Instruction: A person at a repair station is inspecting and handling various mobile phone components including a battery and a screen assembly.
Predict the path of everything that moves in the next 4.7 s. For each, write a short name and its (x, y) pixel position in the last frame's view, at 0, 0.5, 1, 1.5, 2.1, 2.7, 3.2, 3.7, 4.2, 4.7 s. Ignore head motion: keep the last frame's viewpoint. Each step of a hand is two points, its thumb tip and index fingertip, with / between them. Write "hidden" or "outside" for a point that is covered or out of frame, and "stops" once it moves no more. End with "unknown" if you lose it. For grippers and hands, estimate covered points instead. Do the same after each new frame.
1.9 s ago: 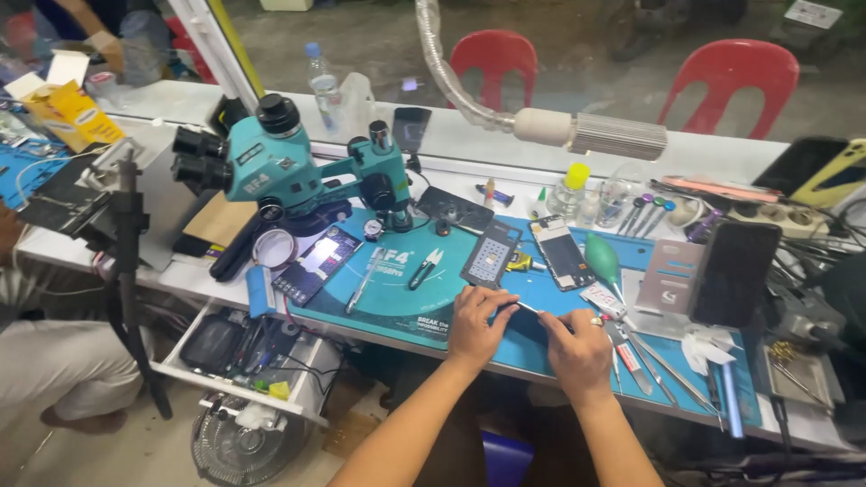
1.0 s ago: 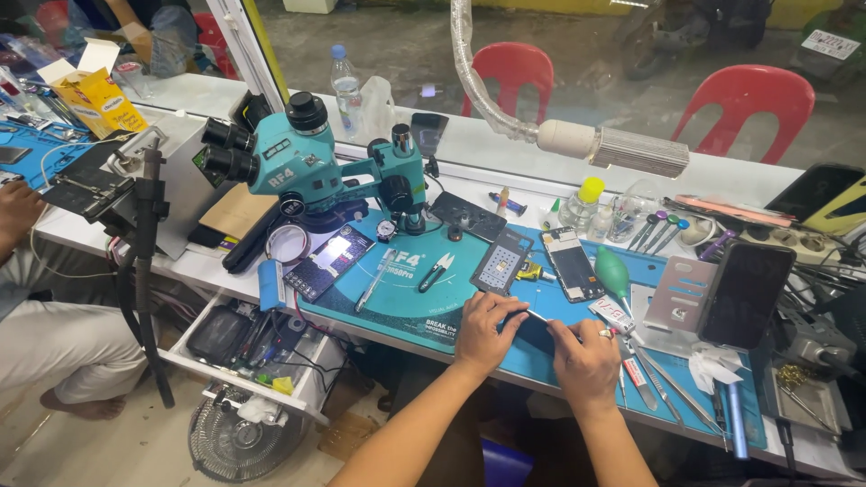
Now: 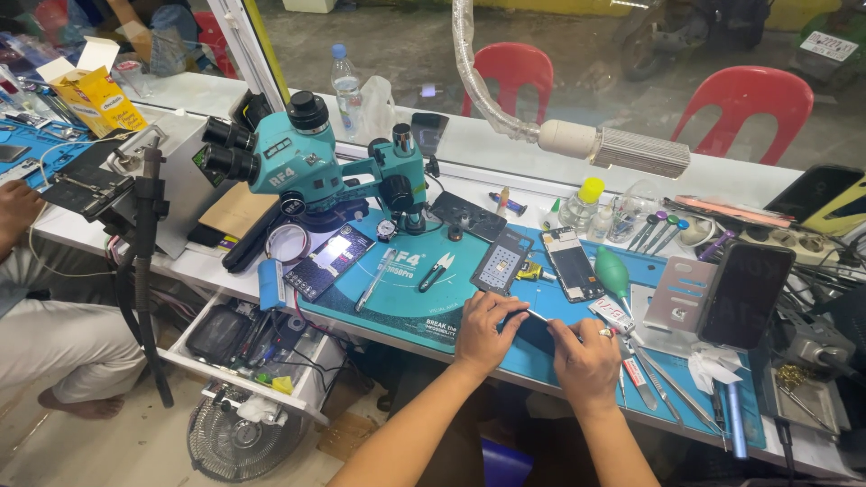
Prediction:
black Samsung Galaxy A51 phone with exposed back: (537, 327) (537, 331) (540, 332) (551, 311) (550, 302) (548, 301) (542, 304) (540, 296) (528, 290) (533, 278)
left hand: (526, 314)/(527, 304) (527, 315)/(527, 309) (529, 316)/(528, 310) (505, 304)/(498, 273) (524, 307)/(532, 304) (525, 304)/(534, 303) (535, 316)/(527, 308) (528, 307)/(521, 300) (514, 299)/(513, 287) (517, 283)/(522, 278)
right hand: (558, 325)/(553, 322) (553, 326)/(552, 326) (559, 334)/(564, 308) (571, 324)/(569, 319) (571, 320)/(562, 306) (570, 321)/(558, 306) (562, 320)/(552, 306) (563, 468)/(555, 452) (578, 438)/(591, 431) (580, 437)/(590, 429)

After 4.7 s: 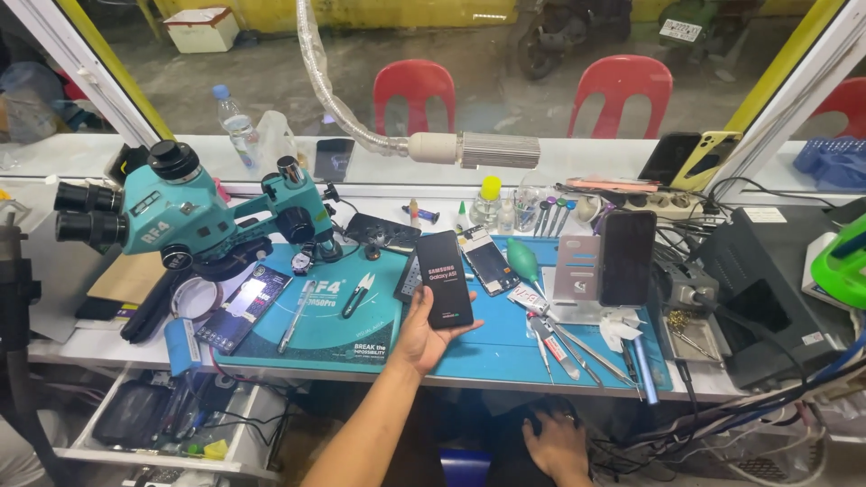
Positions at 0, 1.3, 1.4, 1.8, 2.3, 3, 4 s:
black Samsung Galaxy A51 phone with exposed back: (444, 280) (459, 275) (458, 276) (469, 263) stops
left hand: (428, 288)/(435, 281) (437, 277)/(464, 274) (437, 278)/(464, 274) (444, 268)/(480, 264) stops

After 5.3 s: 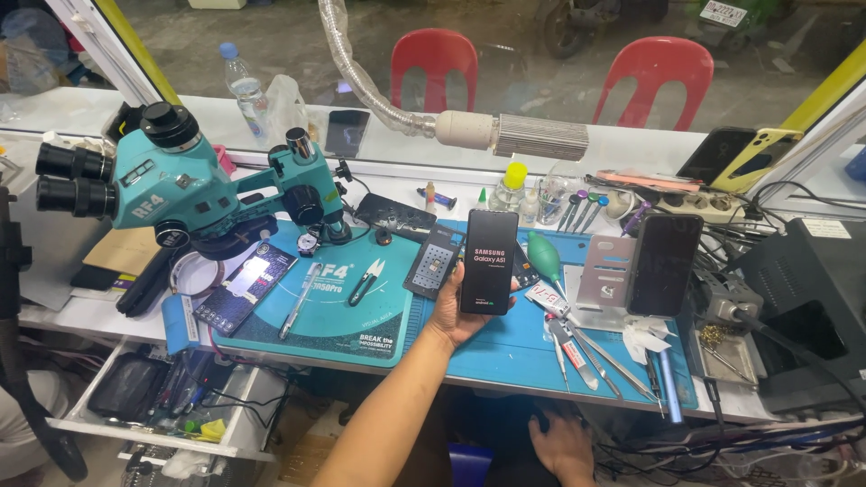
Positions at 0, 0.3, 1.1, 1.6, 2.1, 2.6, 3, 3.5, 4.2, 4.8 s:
right hand: (531, 416)/(541, 410) (531, 416)/(541, 411) (531, 415)/(541, 408) (531, 416)/(539, 407) (531, 416)/(539, 407) (527, 414)/(537, 410) (510, 409)/(522, 415) (496, 407)/(515, 418) (512, 406)/(526, 406) (513, 406)/(529, 412)

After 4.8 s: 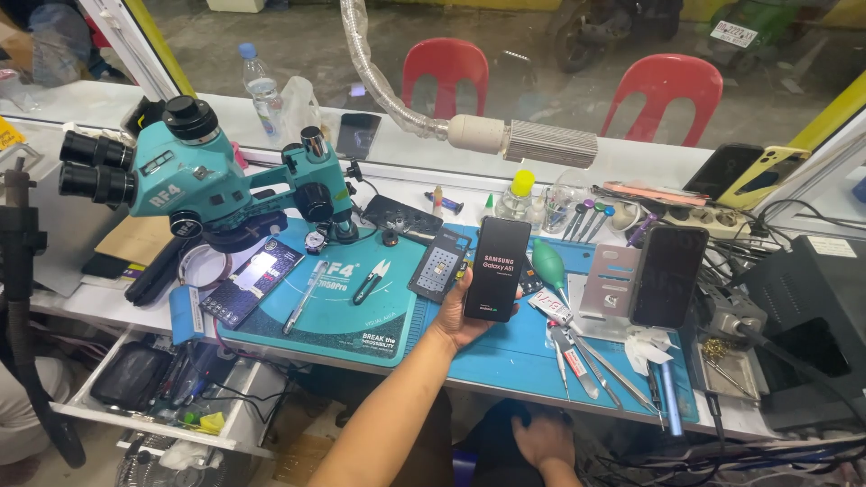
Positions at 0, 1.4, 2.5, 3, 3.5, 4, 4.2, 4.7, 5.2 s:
black Samsung Galaxy A51 phone with exposed back: (497, 269) (486, 269) (484, 284) (494, 287) (505, 294) (473, 297) stops
left hand: (470, 270)/(507, 268) (460, 271)/(493, 264) (464, 286)/(482, 279) (469, 289)/(484, 289) (480, 294)/(498, 297) (469, 291)/(488, 286) (467, 292)/(491, 285) (496, 309)/(474, 291) (507, 316)/(476, 298)
right hand: (513, 415)/(529, 422) (512, 415)/(523, 407) (521, 308)/(517, 295) (520, 310)/(514, 304) (527, 317)/(526, 313) (468, 356)/(478, 321) (470, 354)/(480, 318) (489, 340)/(487, 327) (492, 341)/(490, 340)

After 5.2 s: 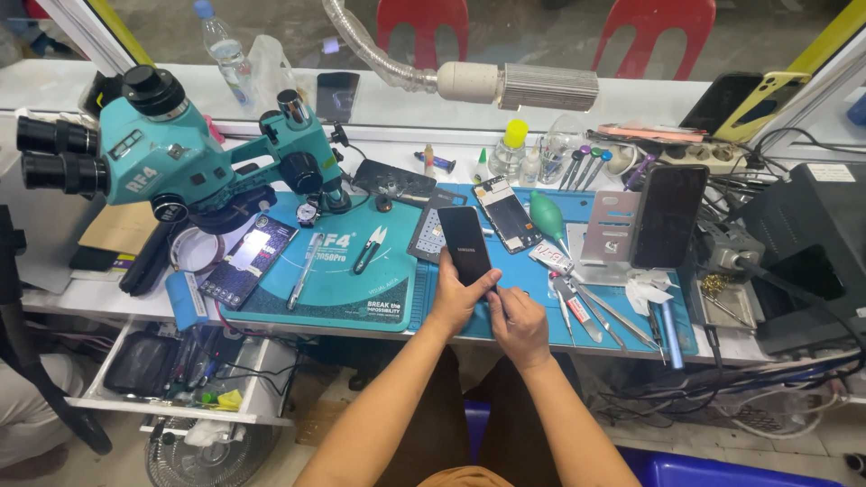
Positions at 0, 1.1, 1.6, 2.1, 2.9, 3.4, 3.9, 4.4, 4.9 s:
black Samsung Galaxy A51 phone with exposed back: (468, 252) (527, 284) (535, 287) (532, 285) (526, 299) (511, 292) (491, 285) stops
left hand: (504, 269)/(472, 254) (516, 271)/(537, 262) (528, 274)/(547, 266) (524, 261)/(543, 262) (519, 270)/(525, 272) (498, 260)/(505, 266) (487, 257)/(487, 262) (499, 257)/(494, 262) (488, 246)/(485, 254)
right hand: (491, 295)/(488, 294) (544, 283)/(526, 286) (546, 289)/(537, 295) (543, 280)/(529, 279) (539, 278)/(521, 280) (525, 289)/(514, 286) (499, 286)/(498, 274) (502, 281)/(506, 269) (504, 291)/(510, 271)

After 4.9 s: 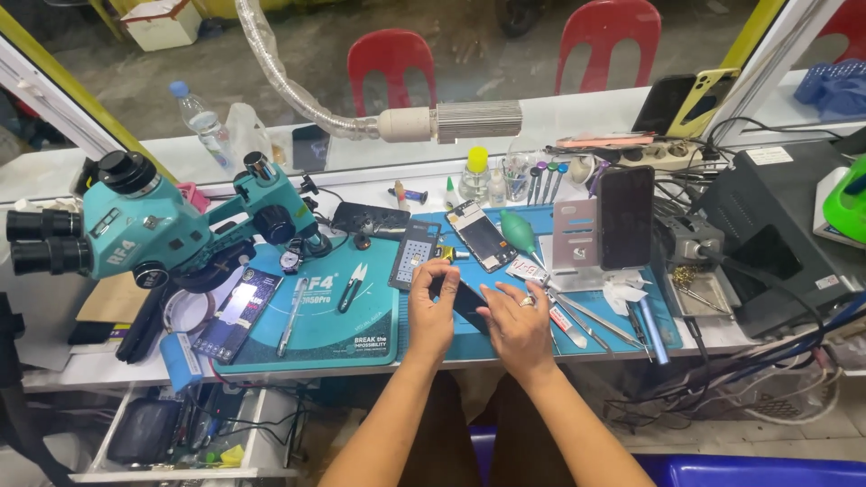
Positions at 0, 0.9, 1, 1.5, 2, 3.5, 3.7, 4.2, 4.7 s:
black Samsung Galaxy A51 phone with exposed back: (468, 303) (478, 300) (476, 301) (473, 300) (474, 304) (446, 305) (446, 305) (469, 309) (476, 306)
left hand: (454, 268)/(454, 275) (486, 272)/(479, 275) (483, 272)/(476, 275) (474, 267)/(468, 271) (445, 267)/(467, 279) (439, 286)/(458, 299) (441, 287)/(458, 298) (483, 293)/(472, 289) (490, 296)/(471, 290)
right hand: (478, 309)/(481, 289) (486, 290)/(489, 286) (483, 291)/(486, 284) (479, 295)/(484, 291) (483, 311)/(485, 304) (445, 322)/(444, 309) (444, 320)/(445, 305) (488, 294)/(477, 309) (497, 312)/(503, 290)

